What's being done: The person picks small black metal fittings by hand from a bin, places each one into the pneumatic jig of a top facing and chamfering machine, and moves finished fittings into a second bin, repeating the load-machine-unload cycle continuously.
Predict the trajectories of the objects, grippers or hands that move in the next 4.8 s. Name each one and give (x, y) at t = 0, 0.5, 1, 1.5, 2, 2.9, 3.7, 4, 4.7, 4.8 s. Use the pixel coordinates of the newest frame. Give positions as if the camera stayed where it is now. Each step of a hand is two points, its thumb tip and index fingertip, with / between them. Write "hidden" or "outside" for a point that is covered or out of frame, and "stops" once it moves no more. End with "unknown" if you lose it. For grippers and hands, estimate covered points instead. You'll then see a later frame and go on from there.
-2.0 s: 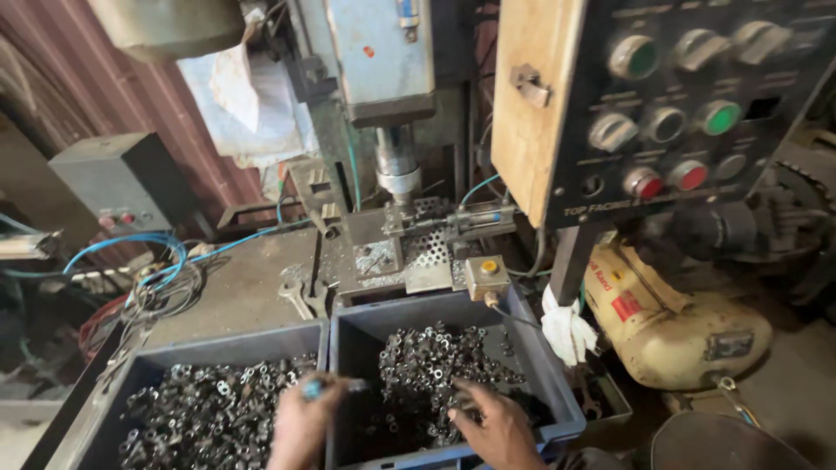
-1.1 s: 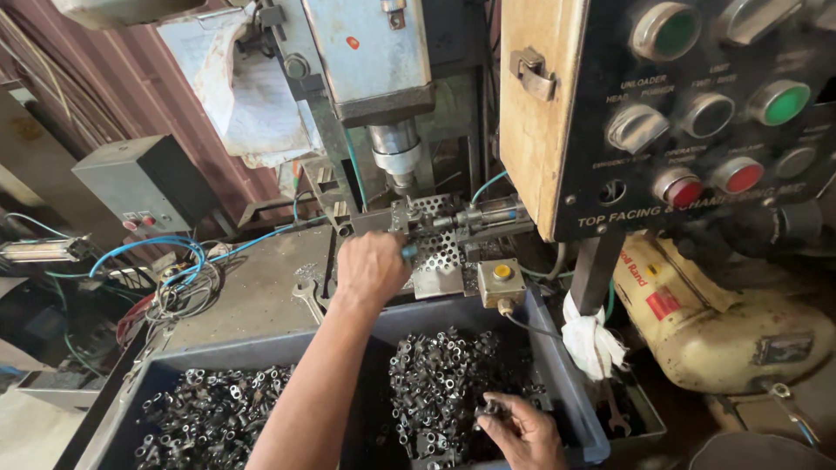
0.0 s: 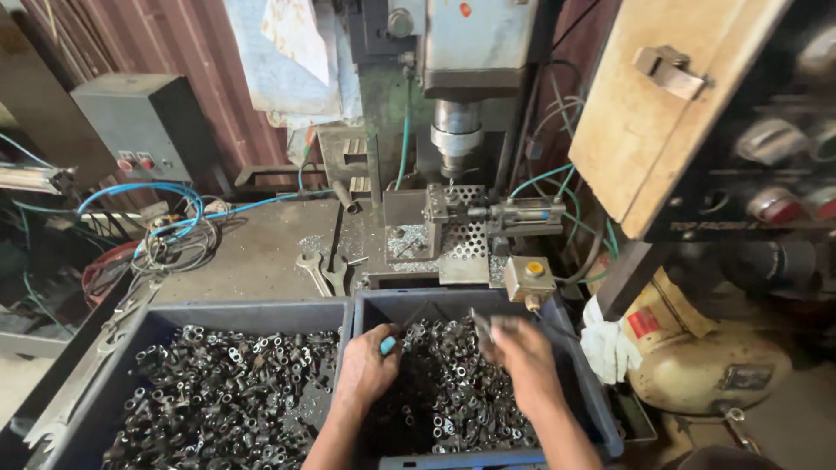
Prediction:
blue-handled metal file: (398, 332) (399, 334) (398, 337) (400, 336) (387, 327) (390, 325) (391, 325) (390, 323) (303, 351) (307, 360)
small black metal fitting: (482, 328) (461, 226) stops
left hand: (396, 344)/(396, 329) (396, 343)/(395, 330) (395, 348)/(394, 333) (397, 348)/(395, 331) (390, 340)/(384, 324) (392, 339)/(386, 324) (395, 339)/(390, 322) (394, 338)/(390, 322) (304, 380)/(308, 370) (308, 389)/(315, 386)
right hand: (496, 332)/(491, 326) (474, 227)/(477, 226) (466, 254)/(460, 241) (530, 288)/(534, 264) (422, 371)/(419, 360) (494, 390)/(498, 350) (440, 412)/(441, 341) (477, 404)/(472, 367) (481, 427)/(488, 396) (482, 426)/(488, 396)

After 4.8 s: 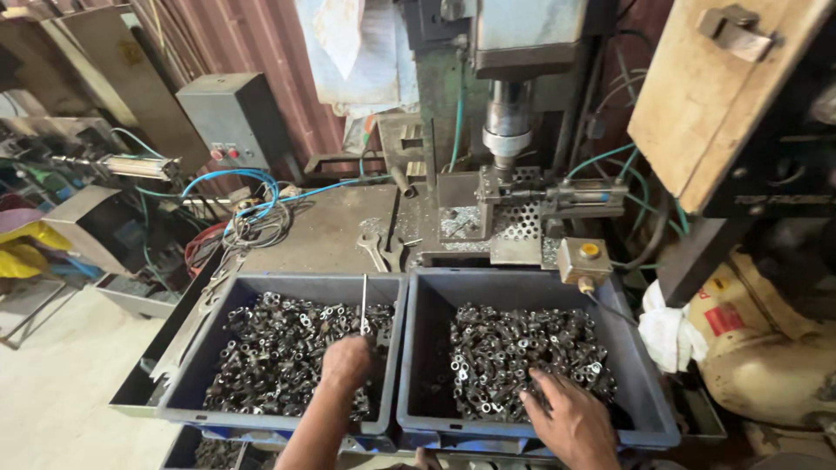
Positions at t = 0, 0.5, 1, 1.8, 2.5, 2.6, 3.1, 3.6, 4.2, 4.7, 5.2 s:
blue-handled metal file: (363, 324) (369, 358) (357, 356) (518, 328) (478, 230) (485, 211) (482, 196) (343, 349) (340, 357) (343, 350) (342, 349)
small black metal fitting: (506, 195) (506, 195) (506, 195) (506, 195) (506, 195) (506, 195) (488, 222) hidden hidden hidden hidden
small black metal fitting: hidden hidden hidden (547, 369) (544, 388) (537, 375) (577, 370) (573, 365) (560, 361) (550, 357) (554, 351)
left hand: (364, 349)/(371, 348) (372, 364)/(371, 370) (362, 369)/(362, 375) (526, 382)/(523, 358) (479, 238)/(483, 225) (481, 215)/(482, 211) (487, 213)/(484, 209) (346, 365)/(342, 350) (343, 380)/(338, 360) stops
right hand: (526, 395)/(534, 367) (529, 392)/(537, 364) (527, 389)/(537, 365) (548, 388)/(551, 348) (544, 383)/(544, 379) (547, 383)/(549, 377) (570, 373)/(567, 360) (563, 375)/(562, 363) (544, 411)/(558, 397) (548, 371)/(543, 364) (580, 356)/(563, 341)

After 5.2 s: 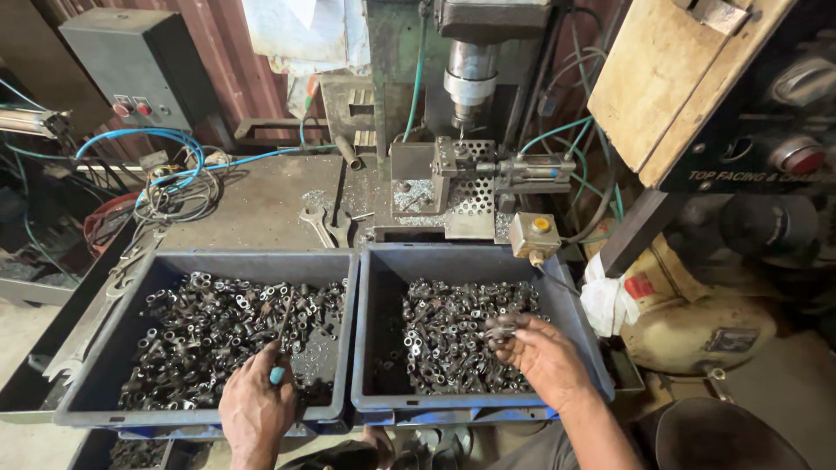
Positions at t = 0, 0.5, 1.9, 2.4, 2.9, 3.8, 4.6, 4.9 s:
small black metal fitting: (500, 330) (498, 339) (473, 194) (471, 180) (467, 169) (467, 169) (467, 178) (476, 179)
right hand: (522, 334)/(508, 320) (514, 336)/(501, 325) (481, 192)/(485, 191) (480, 177)/(484, 177) (518, 219)/(525, 210) (528, 248)/(544, 226) (470, 174)/(466, 184) (485, 173)/(478, 178)

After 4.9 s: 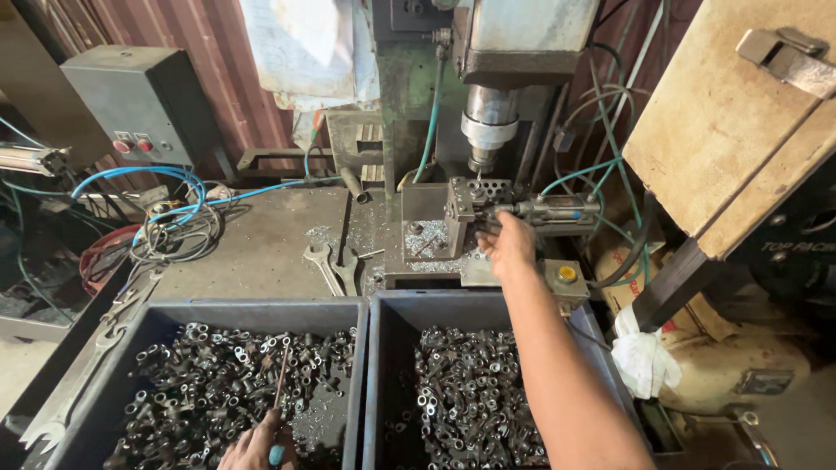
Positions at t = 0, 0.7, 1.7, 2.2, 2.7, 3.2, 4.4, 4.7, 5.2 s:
blue-handled metal file: (278, 398) (283, 389) (283, 390) (285, 392) (286, 397) (286, 397) (272, 388) (281, 353) (288, 350)
small black metal fitting: (489, 217) (514, 239) (503, 246) (494, 247) (488, 222) (487, 211) stops
left hand: (281, 438)/(274, 408) (288, 435)/(277, 400) (290, 436)/(279, 398) (293, 445)/(281, 399) (293, 455)/(278, 400) (292, 443)/(283, 408) (283, 423)/(277, 397) (282, 380)/(283, 359) (296, 380)/(294, 393)
right hand: (498, 210)/(490, 215) (528, 254)/(523, 252) (514, 232)/(512, 236) (501, 238)/(501, 235) (499, 222)/(500, 223) (498, 207)/(500, 210) (541, 374)/(528, 357) (509, 411)/(516, 387) (517, 416)/(523, 391)

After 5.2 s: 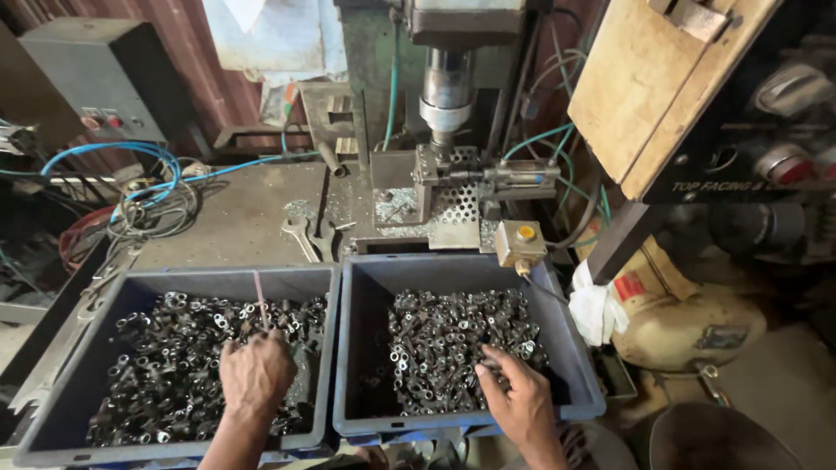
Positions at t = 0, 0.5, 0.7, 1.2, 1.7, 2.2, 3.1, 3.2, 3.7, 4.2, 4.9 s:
blue-handled metal file: (265, 320) (209, 339) (210, 336) (203, 345) (203, 348) (202, 344) (474, 310) (433, 301) (429, 185) (408, 204) (390, 296)
small black metal fitting: (444, 174) (444, 174) (444, 174) (444, 174) (444, 174) (444, 174) (444, 174) (444, 174) (444, 174) (411, 226) hidden
small black metal fitting: hidden hidden hidden hidden hidden hidden (516, 353) (510, 346) (486, 354) (477, 349) (465, 263)
left hand: (274, 347)/(273, 360) (228, 363)/(225, 375) (234, 350)/(226, 368) (230, 367)/(222, 377) (228, 380)/(217, 378) (225, 374)/(215, 376) (458, 357)/(464, 311) (435, 311)/(437, 280) (418, 191)/(417, 192) (413, 218)/(403, 220) (385, 308)/(382, 294)
right hand: (480, 369)/(486, 347) (530, 365)/(547, 323) (540, 372)/(552, 324) (498, 379)/(494, 352) (497, 373)/(515, 332) (482, 373)/(485, 349) (495, 349)/(497, 333) (486, 357)/(488, 339) (472, 363)/(471, 354) (479, 357)/(474, 349) (479, 267)/(473, 261)

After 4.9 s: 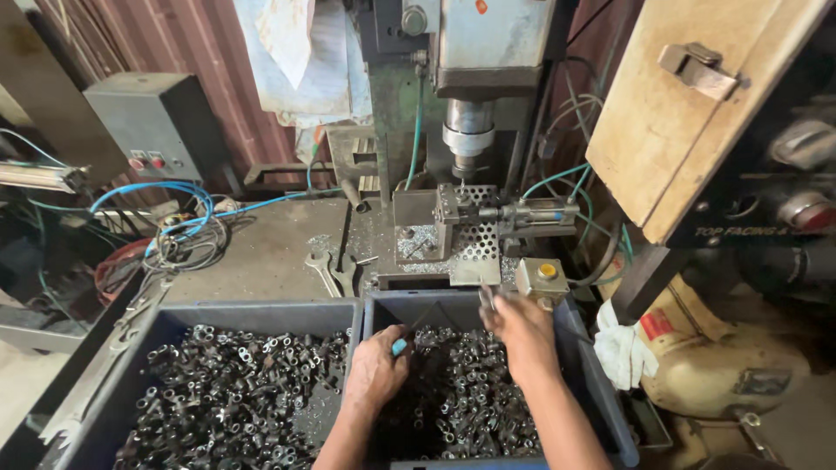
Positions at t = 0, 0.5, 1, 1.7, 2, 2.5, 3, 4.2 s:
blue-handled metal file: (411, 332) (415, 336) (420, 333) (419, 334) (418, 336) (415, 340) (334, 334) (285, 338)
small black metal fitting: (487, 300) (475, 220) (470, 211) stops
left hand: (407, 344)/(403, 330) (410, 347)/(410, 332) (412, 346)/(411, 333) (412, 348)/(410, 335) (412, 349)/(409, 338) (411, 349)/(411, 334) (335, 341)/(336, 317) (301, 369)/(300, 380)
right hand: (500, 304)/(494, 297) (486, 220)/(489, 220) (492, 256)/(499, 241) (504, 324)/(512, 289) (496, 354)/(521, 299) (492, 352)/(517, 306) (496, 416)/(505, 392) (509, 408)/(517, 387)

